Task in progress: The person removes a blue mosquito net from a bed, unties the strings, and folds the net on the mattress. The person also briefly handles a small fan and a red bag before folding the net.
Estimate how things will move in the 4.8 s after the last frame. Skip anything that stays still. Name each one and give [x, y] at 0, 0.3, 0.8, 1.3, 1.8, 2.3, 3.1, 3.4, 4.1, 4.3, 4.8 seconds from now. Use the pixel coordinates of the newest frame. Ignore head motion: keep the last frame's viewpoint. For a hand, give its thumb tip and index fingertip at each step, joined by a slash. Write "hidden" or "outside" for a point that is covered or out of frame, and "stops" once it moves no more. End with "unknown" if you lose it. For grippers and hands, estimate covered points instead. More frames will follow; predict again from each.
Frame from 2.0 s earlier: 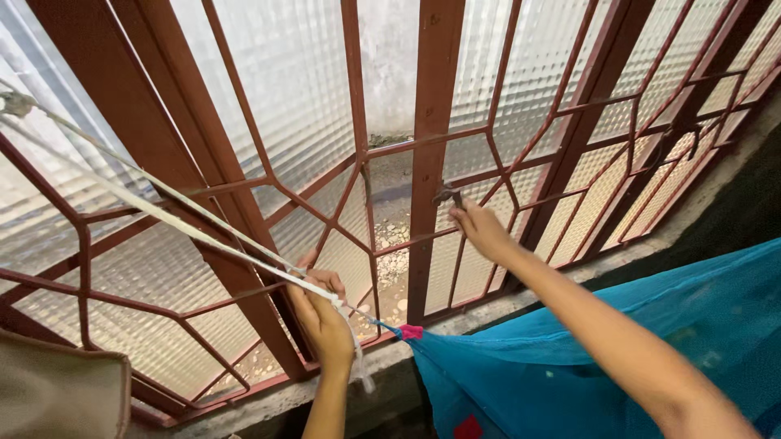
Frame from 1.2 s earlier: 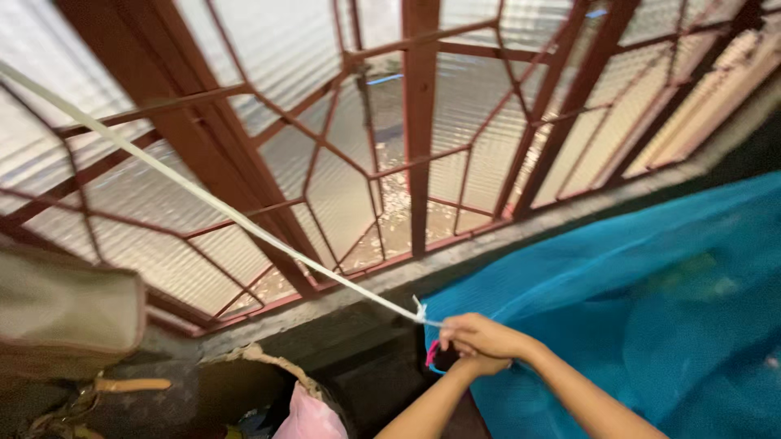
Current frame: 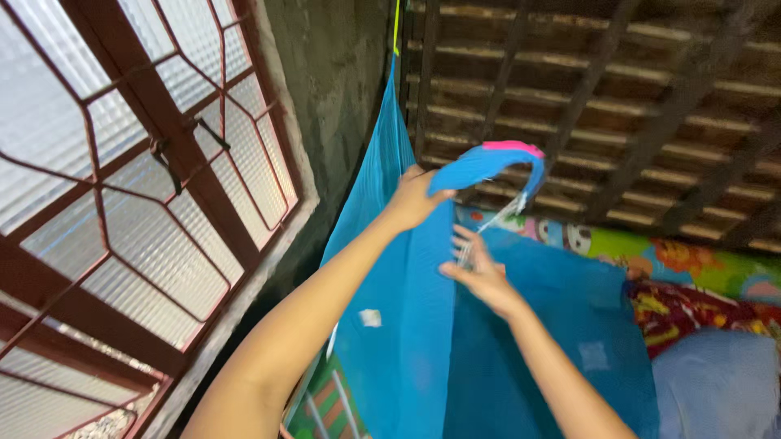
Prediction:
blue mosquito net with strings: [476, 305] [448, 280] [394, 116] [408, 90] [401, 107] [402, 107] [399, 110] [397, 106] [400, 146] [406, 158] [426, 167]
left hand: [445, 202]/[441, 181] [387, 121]/[421, 106] outside outside outside outside outside outside outside outside outside
right hand: [453, 263]/[461, 230] [427, 225]/[433, 203] outside outside outside outside [423, 15]/[418, 23] outside [367, 64]/[379, 39] [375, 27]/[381, 21] [429, 33]/[442, 23]

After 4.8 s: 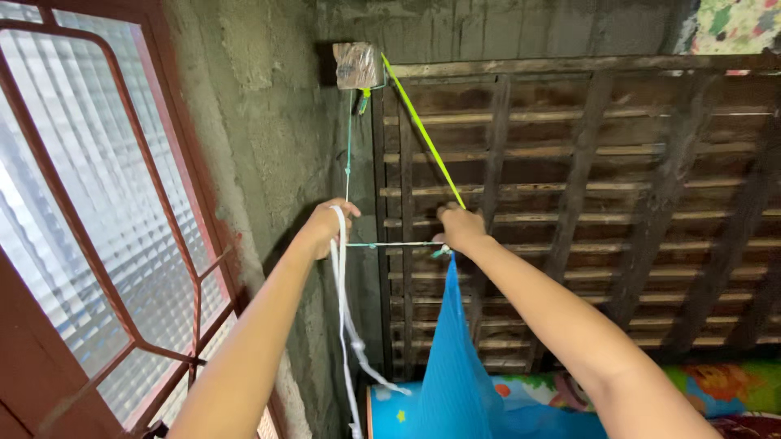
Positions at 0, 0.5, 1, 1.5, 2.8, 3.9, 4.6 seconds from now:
blue mosquito net with strings: [458, 372] [452, 426] [428, 436] [401, 400] outside [439, 369] [432, 371]
left hand: [347, 206]/[353, 215] [399, 289]/[414, 306] [345, 270]/[359, 287] [207, 213]/[245, 199] [387, 303]/[387, 305] [303, 75]/[309, 72] [370, 207]/[380, 186]
right hand: [437, 235]/[446, 223] [420, 270]/[418, 265] [386, 211]/[376, 214] outside [391, 256]/[398, 235] [441, 256]/[420, 246] [443, 249]/[429, 242]

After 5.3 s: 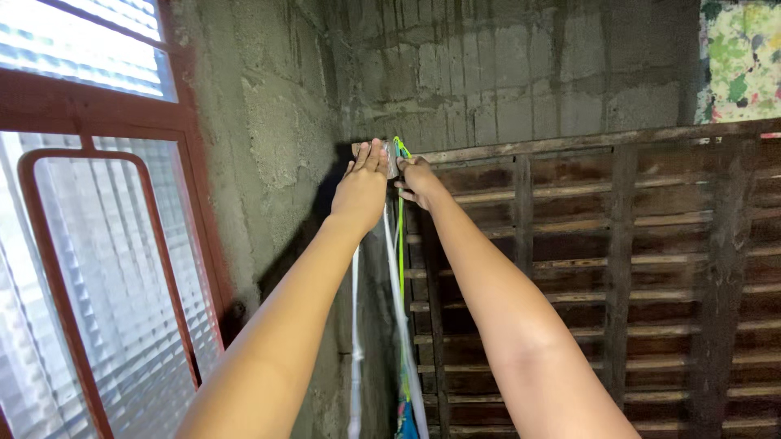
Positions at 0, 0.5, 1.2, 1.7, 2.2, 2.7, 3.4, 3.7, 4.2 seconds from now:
blue mosquito net with strings: [408, 424] [392, 414] outside outside outside hidden hidden hidden hidden
left hand: [373, 181]/[381, 151] [377, 180]/[385, 151] [379, 176]/[380, 144] outside unknown
right hand: [400, 159]/[399, 160] [405, 135]/[398, 130] [438, 142]/[431, 130] outside unknown

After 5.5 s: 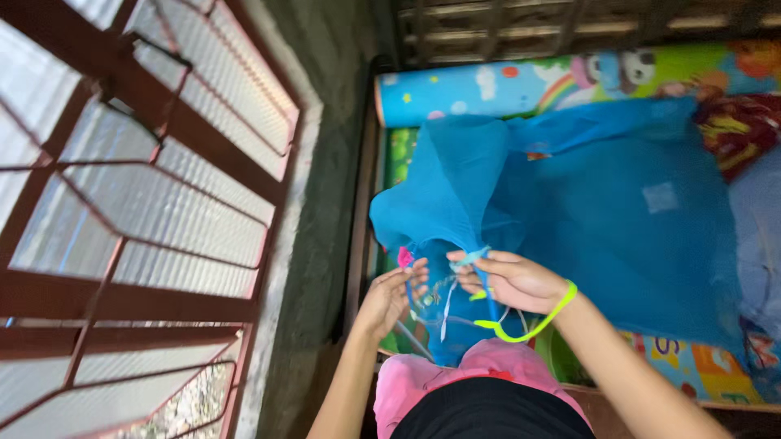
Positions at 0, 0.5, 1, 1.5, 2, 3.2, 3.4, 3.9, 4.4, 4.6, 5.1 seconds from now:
blue mosquito net with strings: [549, 213] [537, 219] [557, 228] [533, 226] [499, 238] [467, 258] [463, 257] [483, 247] [542, 250] [540, 246] [520, 253]
left hand: [409, 271]/[423, 265] [349, 264]/[362, 256] [450, 265]/[464, 265] [320, 204]/[325, 201] [302, 191]/[291, 193] [153, 350]/[172, 292] [131, 362]/[164, 298] [293, 288]/[310, 284] [511, 285]/[507, 295] [500, 284]/[490, 303] [451, 298]/[444, 322]
right hand: [476, 266]/[458, 267] [458, 271]/[440, 273] [445, 300]/[457, 247] [470, 337]/[457, 323] [407, 235]/[393, 232] [420, 291]/[426, 274] [415, 286]/[423, 279] [486, 265]/[495, 241] [543, 306]/[542, 280] [566, 309]/[567, 298] [455, 316]/[458, 296]

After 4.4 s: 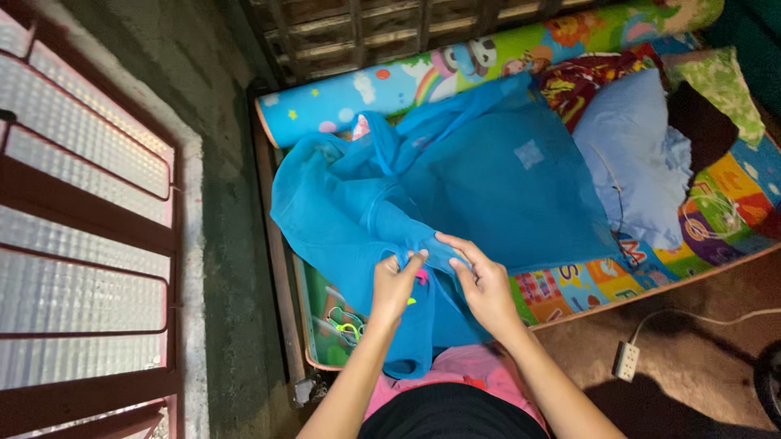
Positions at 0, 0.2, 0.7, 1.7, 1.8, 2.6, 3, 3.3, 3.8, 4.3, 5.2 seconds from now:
blue mosquito net with strings: [439, 213] [437, 211] [420, 219] [400, 209] [389, 216] [373, 235] [364, 245] [289, 290] [350, 252] [432, 216] [367, 122]
left hand: [425, 253]/[425, 265] [414, 255]/[411, 275] [374, 282]/[375, 307] [73, 247]/[108, 275] [69, 248]/[107, 266] outside outside outside outside/[6, 343] [205, 176]/[196, 154] outside
right hand: [453, 261]/[445, 238] [468, 254]/[466, 244] [378, 294]/[376, 275] [489, 184]/[490, 172] [436, 272]/[450, 240] [381, 262]/[391, 255] [427, 305]/[418, 291] [359, 286]/[345, 284] [420, 214]/[399, 205] [587, 186]/[589, 172] [500, 27]/[516, 21]

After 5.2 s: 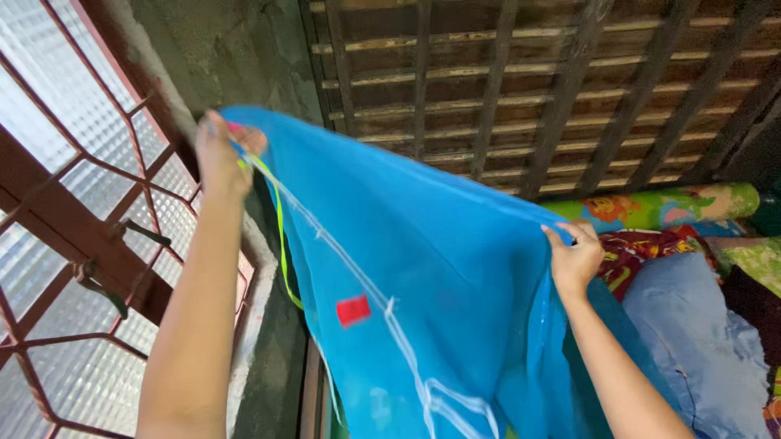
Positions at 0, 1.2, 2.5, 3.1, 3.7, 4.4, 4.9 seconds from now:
blue mosquito net with strings: [427, 293] [458, 356] [520, 343] [533, 342] [515, 350] [570, 348] [530, 363]
left hand: [212, 123]/[228, 134] outside/[425, 434] [438, 368]/[425, 360] [559, 434]/[548, 413] outside [508, 387]/[496, 367] [489, 418]/[485, 401]
right hand: [543, 233]/[557, 231] [435, 404]/[430, 417] [729, 391]/[714, 406] outside outside [712, 299]/[687, 258] [587, 236]/[551, 208]

